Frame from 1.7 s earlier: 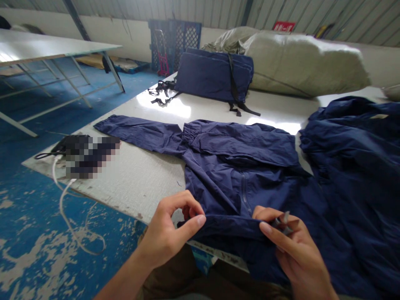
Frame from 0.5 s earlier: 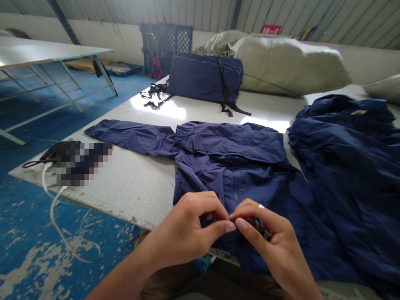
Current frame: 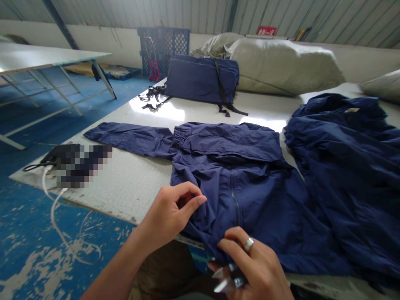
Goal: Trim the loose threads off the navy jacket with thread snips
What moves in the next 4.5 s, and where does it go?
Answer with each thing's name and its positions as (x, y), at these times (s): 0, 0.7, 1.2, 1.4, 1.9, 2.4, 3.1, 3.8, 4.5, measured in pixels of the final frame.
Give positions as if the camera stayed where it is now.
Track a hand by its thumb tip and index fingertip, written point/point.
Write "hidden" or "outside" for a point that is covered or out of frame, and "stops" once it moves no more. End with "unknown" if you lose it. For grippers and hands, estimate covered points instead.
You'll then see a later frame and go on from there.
navy zip jacket: (230, 178) (226, 176) (224, 176) (224, 176) (224, 176) (224, 176) (225, 177) (220, 177) (218, 176)
thread snips: (230, 278) (267, 269) (267, 270) (265, 271) (265, 271) (262, 274) (261, 249) (265, 235) (255, 220)
left hand: (204, 197)/(200, 205) (173, 222)/(171, 231) (171, 219)/(171, 232) (173, 219)/(181, 222) (167, 212)/(173, 216) (178, 229)/(195, 223) (187, 226)/(190, 224) (177, 188)/(172, 185) (226, 217)/(225, 220)
right hand: (220, 257)/(220, 252) (242, 245)/(234, 247) (244, 246)/(234, 246) (244, 249)/(234, 250) (246, 250)/(235, 251) (247, 248)/(234, 248) (239, 239)/(235, 242) (242, 230)/(244, 229) (225, 220)/(228, 224)

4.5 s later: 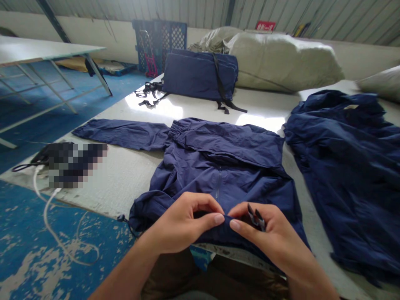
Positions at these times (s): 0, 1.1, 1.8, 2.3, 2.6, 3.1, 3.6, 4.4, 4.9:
thread snips: (257, 219) (256, 228) (248, 228) (251, 231) (250, 233) (250, 234) (250, 235) (253, 231) (251, 235)
left hand: (227, 217)/(226, 220) (231, 223)/(232, 202) (223, 214)/(220, 213) (221, 220)/(222, 220) (221, 221)/(223, 220) (226, 225)/(226, 224) (226, 224)/(225, 223) (224, 220)/(223, 218) (224, 222)/(223, 219)
right hand: (226, 220)/(229, 224) (229, 215)/(228, 218) (237, 227)/(237, 222) (242, 230)/(242, 227) (241, 231)/(240, 229) (240, 231)/(239, 230) (240, 231)/(238, 233) (240, 225)/(241, 230) (239, 230)/(239, 232)

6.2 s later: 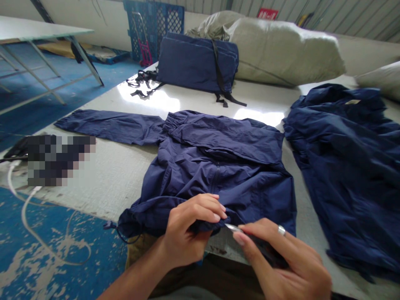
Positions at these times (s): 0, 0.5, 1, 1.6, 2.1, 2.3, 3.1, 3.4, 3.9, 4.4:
thread snips: (253, 240) (252, 235) (255, 228) (263, 226) (254, 226) (261, 222) (251, 225) (256, 230) (252, 231) (254, 232)
left hand: (222, 225)/(223, 226) (222, 225)/(220, 221) (221, 227)/(224, 225) (222, 221)/(225, 210) (223, 223)/(227, 200) (227, 228)/(222, 206) (214, 208)/(220, 214) (223, 235)/(212, 217) (223, 243)/(214, 222) (222, 240)/(211, 220)
right hand: (240, 235)/(241, 239) (234, 229)/(236, 222) (233, 214)/(230, 224) (245, 212)/(240, 224) (233, 218)/(231, 210) (240, 210)/(236, 215) (230, 213)/(228, 220) (231, 226)/(234, 218) (224, 234)/(227, 221) (226, 231)/(236, 226)

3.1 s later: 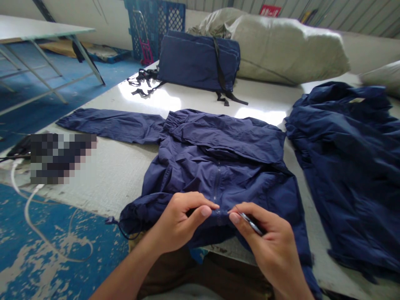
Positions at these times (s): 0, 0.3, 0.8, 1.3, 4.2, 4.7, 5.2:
thread snips: (252, 224) (257, 229) (252, 230) (255, 231) (259, 258) (254, 255) (255, 257)
left hand: (214, 207)/(221, 213) (223, 234)/(212, 216) (224, 242)/(215, 221) (223, 239)/(212, 218) (220, 229)/(244, 228) stops
right hand: (231, 212)/(229, 219) (232, 224)/(235, 217) (224, 233)/(227, 220) (226, 230)/(237, 225) (246, 247)/(250, 245) (246, 241)/(249, 250) (248, 242)/(248, 253)

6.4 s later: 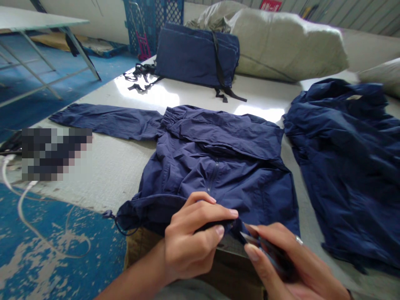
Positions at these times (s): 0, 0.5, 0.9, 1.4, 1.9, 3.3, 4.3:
thread snips: (262, 247) (248, 250) (247, 248) (247, 244) (249, 245) (253, 247) (255, 252)
left hand: (222, 228)/(232, 242) (229, 230)/(223, 236) (230, 230)/(223, 236) (231, 229)/(219, 235) (232, 228)/(218, 232) (226, 227)/(230, 242) (214, 233)/(229, 246)
right hand: (248, 239)/(252, 235) (240, 234)/(240, 240) (243, 232)/(240, 240) (242, 231)/(239, 239) (244, 228)/(242, 240) (243, 230)/(246, 235) (257, 236)/(250, 246)

